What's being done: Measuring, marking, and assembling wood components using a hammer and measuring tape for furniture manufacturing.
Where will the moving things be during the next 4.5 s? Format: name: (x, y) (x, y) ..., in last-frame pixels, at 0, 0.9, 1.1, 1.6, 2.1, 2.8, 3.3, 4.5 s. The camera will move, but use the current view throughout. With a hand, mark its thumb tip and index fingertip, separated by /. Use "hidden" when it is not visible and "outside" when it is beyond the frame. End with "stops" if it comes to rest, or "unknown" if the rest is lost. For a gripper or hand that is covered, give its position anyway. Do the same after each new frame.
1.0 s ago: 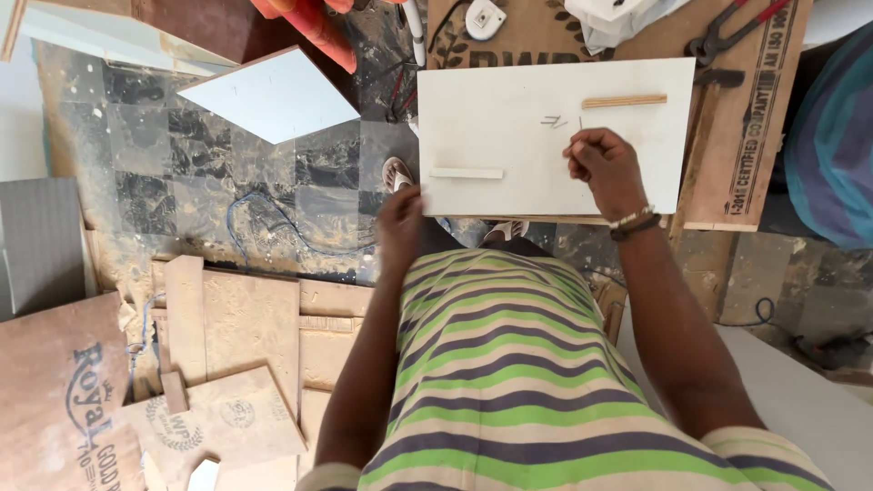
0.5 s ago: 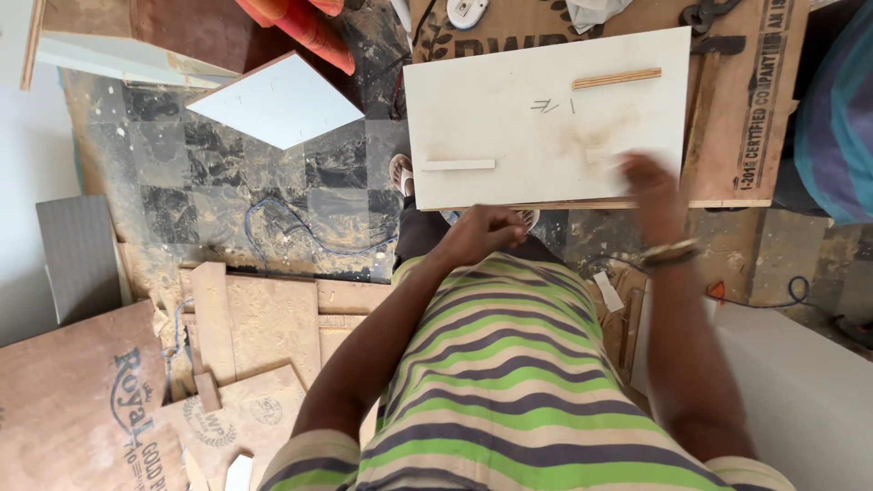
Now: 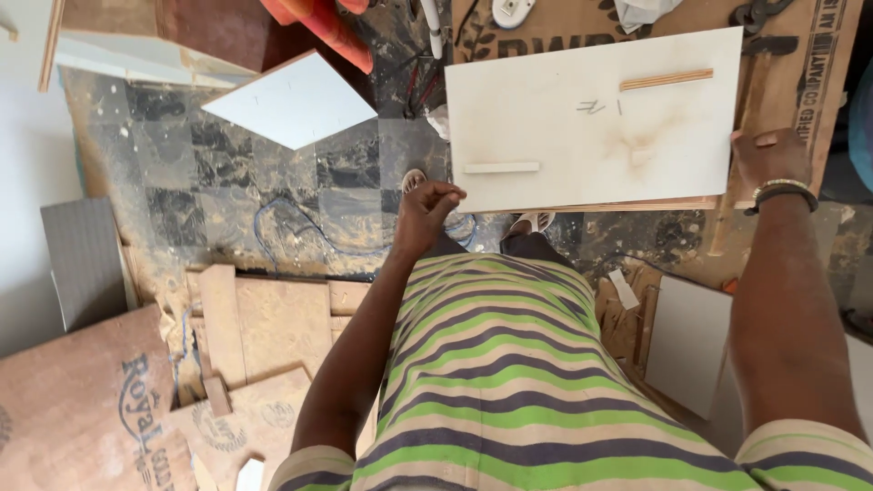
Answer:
wooden-handled hammer: (747, 116) (724, 135) (744, 145) (577, 223) (520, 206) (549, 211) (555, 235) (528, 203)
left hand: (453, 195)/(455, 191) (440, 192)/(438, 183) (483, 152)/(482, 147) (490, 147)/(489, 142) (487, 146)/(486, 140) (484, 145)/(485, 134) (476, 147)/(475, 131) (480, 145)/(480, 128)
right hand: (738, 140)/(753, 149) (697, 220)/(724, 205) (729, 219)/(718, 224) (563, 265)/(569, 258) (513, 246)/(524, 239) (533, 250)/(535, 240) (542, 262)/(542, 254) (514, 238)/(522, 230)

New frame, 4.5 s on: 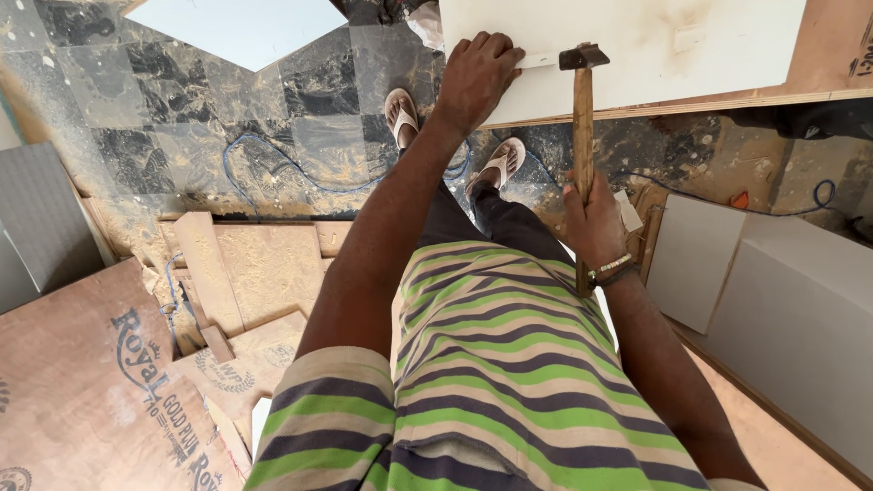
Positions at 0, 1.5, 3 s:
wooden-handled hammer: (584, 143) (573, 140) (633, 190)
left hand: (517, 74)/(516, 53) (515, 70)/(515, 51) (475, 81)/(473, 62)
right hand: (567, 187)/(574, 176) (560, 170)/(559, 165) (619, 220)/(616, 210)

